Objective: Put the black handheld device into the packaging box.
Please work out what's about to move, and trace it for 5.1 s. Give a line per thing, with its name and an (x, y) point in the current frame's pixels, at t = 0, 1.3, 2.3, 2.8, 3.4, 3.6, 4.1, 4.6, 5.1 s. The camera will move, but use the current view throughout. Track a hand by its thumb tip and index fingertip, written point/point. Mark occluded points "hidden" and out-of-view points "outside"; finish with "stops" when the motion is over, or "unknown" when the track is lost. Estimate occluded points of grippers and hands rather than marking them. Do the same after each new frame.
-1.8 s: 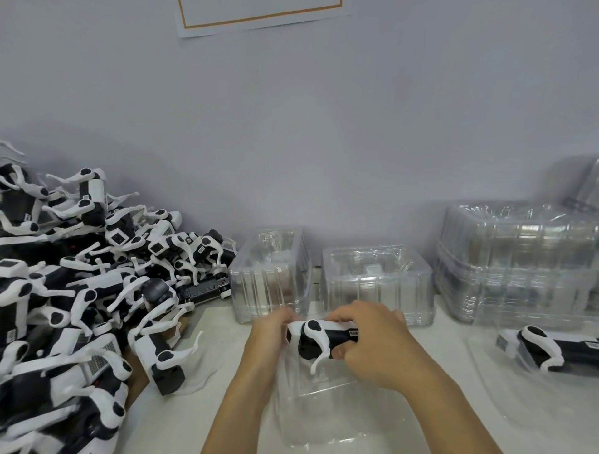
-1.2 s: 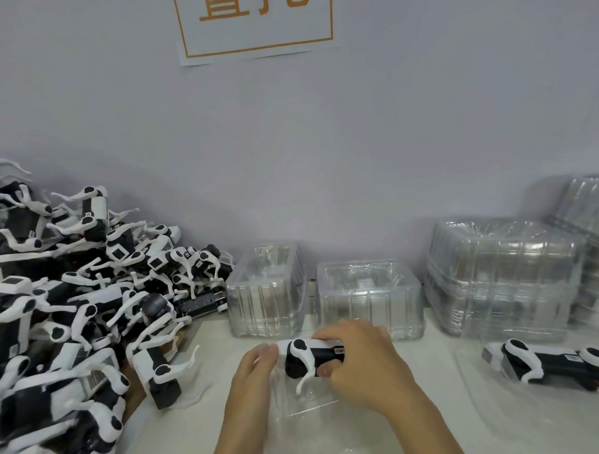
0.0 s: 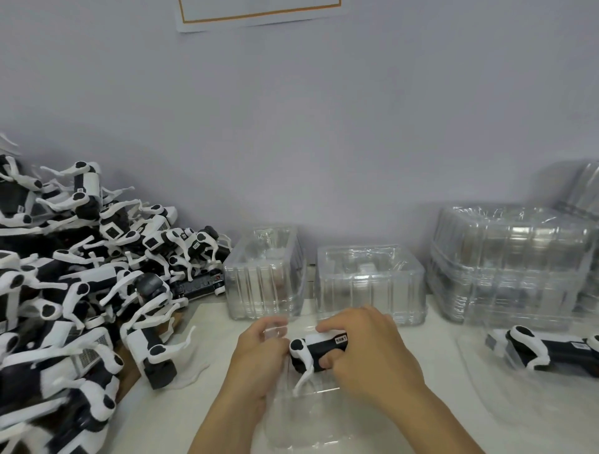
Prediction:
black and white robot dog device: (323, 350) (334, 347) (330, 346) (332, 348) (339, 345) (338, 344) (333, 347) (329, 351) (331, 353)
clear plastic packaging tray: (328, 386) (336, 380) (342, 377) (343, 378) (347, 375) stops
left hand: (285, 345)/(291, 321) (301, 326)/(292, 312) (294, 315)/(300, 319) (293, 322)/(294, 316) (297, 327)/(299, 313) (297, 326)/(299, 312) (294, 325)/(299, 317) (293, 325)/(297, 314) (285, 321)/(281, 308)
right hand: (322, 351)/(312, 318) (357, 328)/(369, 343) (300, 337)/(303, 324) (302, 342)/(299, 330) (355, 334)/(346, 321) (354, 330)/(346, 316) (305, 336)/(299, 324) (328, 336)/(297, 329) (353, 339)/(351, 358)

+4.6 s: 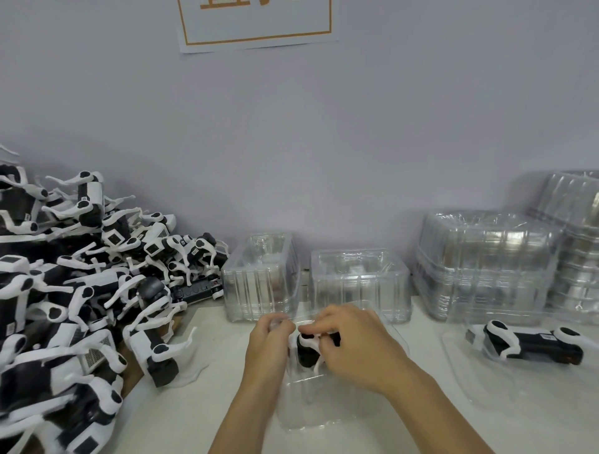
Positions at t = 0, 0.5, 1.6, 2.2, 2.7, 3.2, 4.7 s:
black and white robot dog device: (323, 347) (325, 348) (324, 353) (331, 347) (331, 341) (325, 329) (318, 303)
clear plastic packaging tray: (337, 373) (337, 368) (338, 375) (337, 372) (333, 365) (327, 346) (327, 313)
left hand: (289, 324)/(292, 314) (282, 321)/(277, 308) (316, 348)/(334, 340) (313, 347)/(334, 342) (295, 340)/(289, 329) (285, 332)/(266, 307) (336, 336)/(311, 304)
right hand: (322, 333)/(293, 327) (344, 334)/(343, 352) (341, 341)/(316, 352) (355, 329)/(327, 320) (376, 327)/(382, 352) (367, 319)/(373, 301) (414, 306)/(389, 296)

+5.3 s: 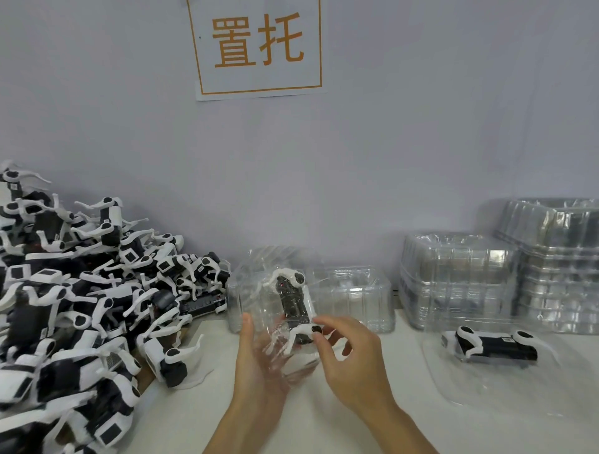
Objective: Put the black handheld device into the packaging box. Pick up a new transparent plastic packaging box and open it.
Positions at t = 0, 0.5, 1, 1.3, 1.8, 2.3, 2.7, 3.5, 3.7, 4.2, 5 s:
black and white robot dog device: (294, 307) (300, 310) (311, 314) (323, 313) (334, 340) (345, 349) (393, 340) (553, 342) (543, 342) stops
clear plastic packaging tray: (285, 309) (291, 310) (304, 314) (323, 319) (342, 357) (350, 372) (395, 359) (558, 363) (542, 363) stops
short stack of clear plastic trays: (352, 298) (352, 298) (352, 298) (352, 298) (352, 298) (352, 298) (352, 298) (352, 298) (352, 298) (348, 299) (338, 311)
left hand: (250, 311)/(289, 316) (255, 312)/(290, 312) (275, 312)/(305, 319) (314, 328)/(310, 322) (341, 357)/(324, 332) (303, 340)/(293, 345) (295, 336)/(322, 349) (291, 344)/(306, 345) (294, 350)/(306, 346) (305, 358)/(315, 349) (319, 349)/(320, 356)
right hand: (313, 336)/(309, 322) (319, 335)/(314, 310) (325, 328)/(326, 283) (376, 297)/(360, 294) (360, 326)/(364, 347) (370, 315)/(363, 300) (315, 345)/(301, 340) (450, 333)/(444, 334) (394, 318)/(399, 286) (361, 321)/(362, 290) (358, 303)/(357, 304)

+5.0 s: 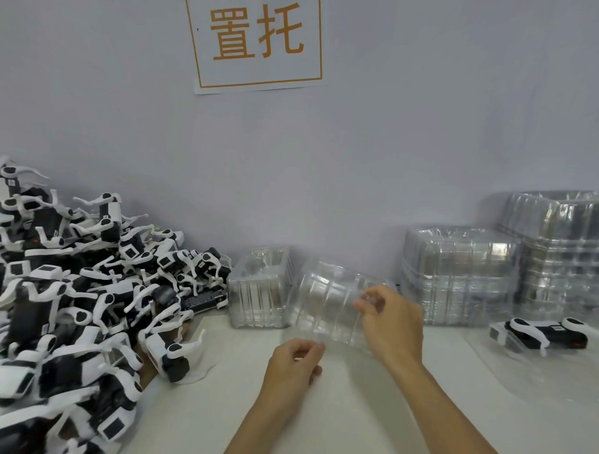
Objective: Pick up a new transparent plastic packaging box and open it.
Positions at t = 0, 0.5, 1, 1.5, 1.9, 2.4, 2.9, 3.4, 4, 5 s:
short stack of clear plastic trays: (341, 304) (307, 296) (319, 306) (319, 307) (320, 309) (293, 302) (330, 321) (347, 335) (356, 298) (356, 298)
clear plastic packaging tray: hidden hidden hidden hidden hidden (366, 287) (430, 252) (430, 248) (385, 235) (318, 299)
left hand: (321, 343)/(323, 350) (320, 325)/(309, 323) (309, 332)/(320, 328) (305, 325)/(314, 327) (299, 324)/(309, 329) (278, 325)/(287, 327) (303, 333)/(317, 349) (340, 354)/(338, 382) (312, 341)/(325, 335) (283, 320)/(271, 305)
right hand: (360, 297)/(359, 298) (339, 308)/(334, 313) (329, 318)/(333, 307) (332, 315)/(332, 303) (338, 312)/(338, 304) (378, 291)/(378, 289) (426, 257)/(430, 256) (423, 255)/(429, 253) (387, 260)/(391, 250) (354, 292)/(381, 256)

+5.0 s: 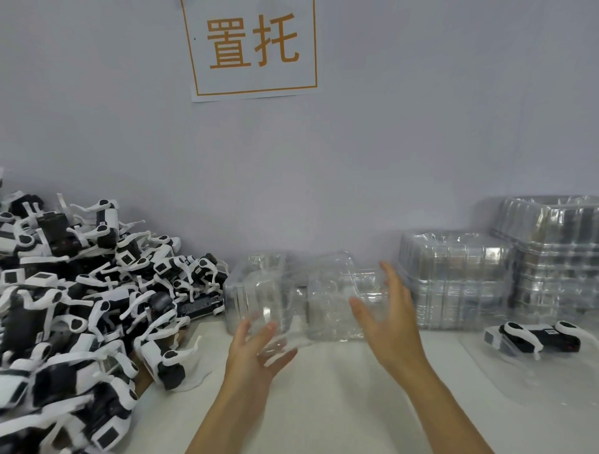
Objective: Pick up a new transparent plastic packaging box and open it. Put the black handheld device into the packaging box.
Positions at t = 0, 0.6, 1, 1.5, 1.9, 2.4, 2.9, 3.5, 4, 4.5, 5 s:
clear plastic packaging tray: (314, 304) (311, 331) (308, 372) (320, 383) (316, 370) (317, 372) (317, 372) (317, 372) (317, 372) (317, 379) (316, 381)
black and white robot dog device: (165, 362) (165, 362) (165, 362) (161, 359) (165, 356) (185, 351) (214, 290) (332, 278) (323, 309) (306, 343) (304, 346)
left hand: (279, 326)/(267, 311) (173, 341)/(215, 334) (174, 341)/(205, 345) (162, 344)/(187, 357) (186, 331)/(210, 344) (200, 357)/(201, 349) (210, 305)/(205, 314) (278, 331)/(293, 302) (270, 356)/(268, 319) (276, 356)/(282, 320) (272, 333)/(272, 322)
right hand: (349, 297)/(375, 261) (361, 301)/(357, 287) (350, 330)/(351, 331) (366, 350)/(373, 356) (351, 335)/(370, 342) (355, 322)/(363, 323) (352, 295)/(348, 284) (327, 289)/(330, 285) (329, 318)/(326, 302) (317, 347)/(309, 325) (313, 351)/(307, 322)

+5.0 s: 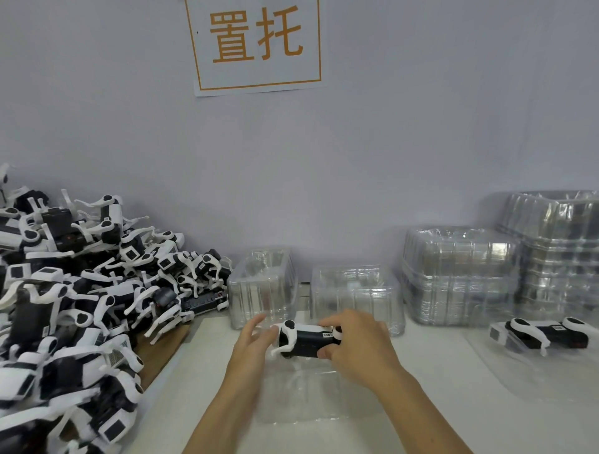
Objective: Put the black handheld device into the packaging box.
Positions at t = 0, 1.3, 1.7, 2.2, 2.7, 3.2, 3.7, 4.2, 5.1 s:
black and white robot dog device: (309, 341) (310, 341) (309, 344) (309, 351) (309, 355) (307, 354) (299, 353) (298, 355) (313, 352)
left hand: (276, 328)/(276, 318) (274, 321)/(268, 315) (275, 327)/(265, 317) (275, 342)/(266, 319) (274, 346)/(268, 323) (274, 347)/(267, 324) (273, 347)/(269, 325) (273, 342)/(269, 323) (279, 332)/(268, 319)
right hand: (317, 346)/(311, 317) (324, 347)/(316, 320) (329, 346)/(316, 332) (323, 344)/(316, 332) (323, 340)/(316, 330) (330, 340)/(321, 329) (277, 349)/(283, 339) (292, 346)/(290, 356) (343, 321)/(351, 327)

